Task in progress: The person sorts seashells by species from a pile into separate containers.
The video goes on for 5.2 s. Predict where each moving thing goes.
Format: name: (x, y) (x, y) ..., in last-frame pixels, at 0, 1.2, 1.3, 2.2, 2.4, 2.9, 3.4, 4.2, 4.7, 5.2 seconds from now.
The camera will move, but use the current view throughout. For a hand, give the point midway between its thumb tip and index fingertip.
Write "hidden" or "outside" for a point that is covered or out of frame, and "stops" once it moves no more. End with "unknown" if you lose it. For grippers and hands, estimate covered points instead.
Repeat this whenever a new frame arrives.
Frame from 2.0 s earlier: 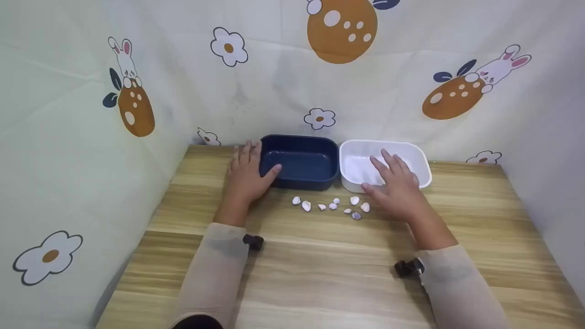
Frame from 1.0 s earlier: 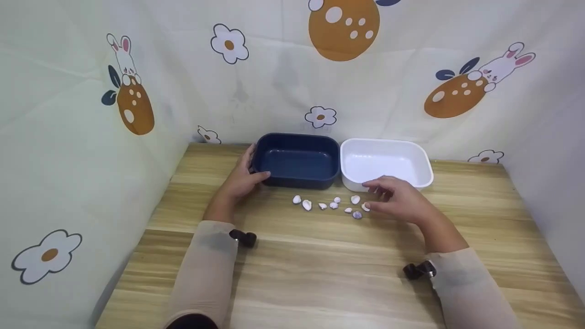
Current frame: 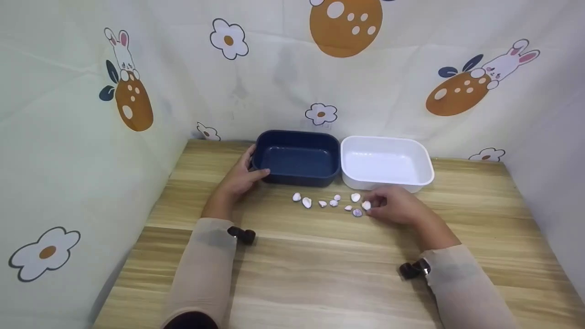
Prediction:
white ribbed seashell: (367, 205) (354, 178) (348, 174) (312, 171) hidden hidden hidden hidden hidden hidden
right hand: (362, 210) (351, 184) (345, 180) (313, 163) (315, 165) (331, 176) (354, 190) (353, 205) (351, 211) (353, 218)

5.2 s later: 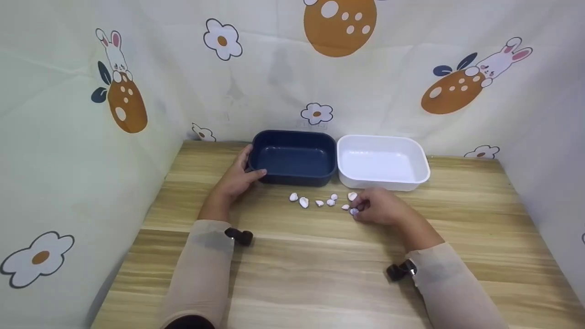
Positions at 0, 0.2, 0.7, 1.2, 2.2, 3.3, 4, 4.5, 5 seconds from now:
purple-gray seashell: (354, 211) (355, 207) (363, 187) (373, 168) hidden (386, 179) stops
small white seashell: (346, 207) (346, 207) (346, 207) (346, 207) (346, 207) (346, 207) (345, 206) (347, 201) (365, 184)
right hand: (350, 217) (351, 213) (359, 192) (369, 171) (370, 172) (343, 207) (340, 212) (343, 207) (362, 188)

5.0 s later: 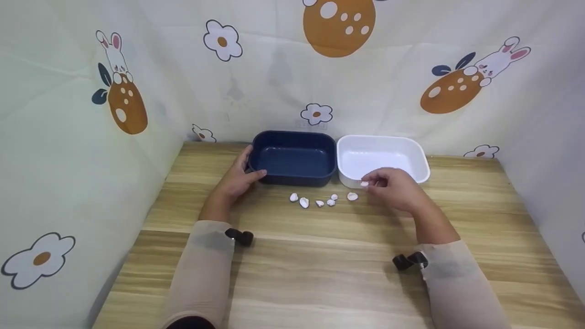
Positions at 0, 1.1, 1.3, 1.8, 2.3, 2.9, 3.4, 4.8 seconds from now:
small white seashell: (365, 184) (399, 163) hidden hidden hidden hidden hidden hidden
right hand: (362, 188) (393, 167) (392, 167) (370, 178) (355, 196) (350, 203) (348, 206) (344, 203)

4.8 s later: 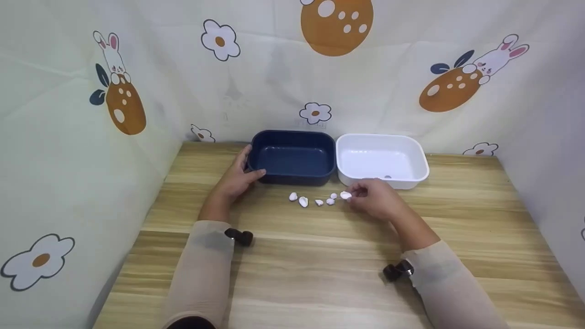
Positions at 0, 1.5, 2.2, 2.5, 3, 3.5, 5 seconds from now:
white oval seashell: (346, 195) (322, 170) (324, 163) stops
right hand: (344, 202) (312, 162) (325, 185) (327, 191) (328, 199) (324, 206) (326, 204)

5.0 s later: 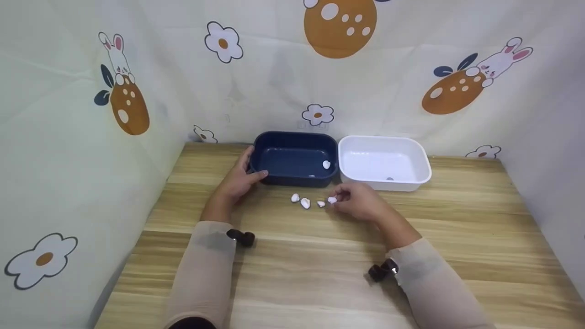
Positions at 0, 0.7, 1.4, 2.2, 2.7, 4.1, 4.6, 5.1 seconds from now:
small white seashell: (332, 199) (370, 169) (379, 163) hidden hidden hidden hidden hidden
small round seashell: (335, 197) (335, 197) (335, 197) (335, 197) (335, 197) (335, 201) (348, 183) (376, 168)
right hand: (328, 206) (364, 174) (373, 168) (337, 186) (330, 199) (331, 207) (345, 187) (369, 173)

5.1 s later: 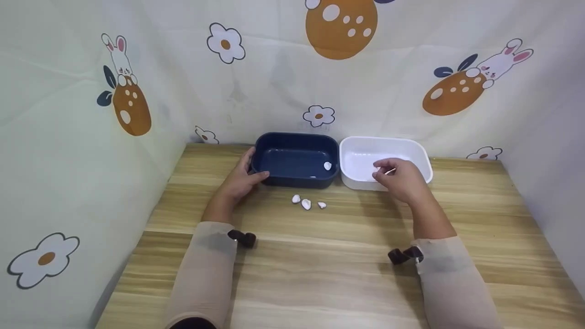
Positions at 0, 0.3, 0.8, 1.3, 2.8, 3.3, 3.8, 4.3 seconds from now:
small pointed seashell: (322, 205) (322, 205) (322, 205) (322, 205) (321, 205) (327, 193) (362, 169) (374, 165)
right hand: (370, 174) (372, 173) (348, 182) (321, 185) (317, 211) (326, 199) (358, 175) (370, 171)

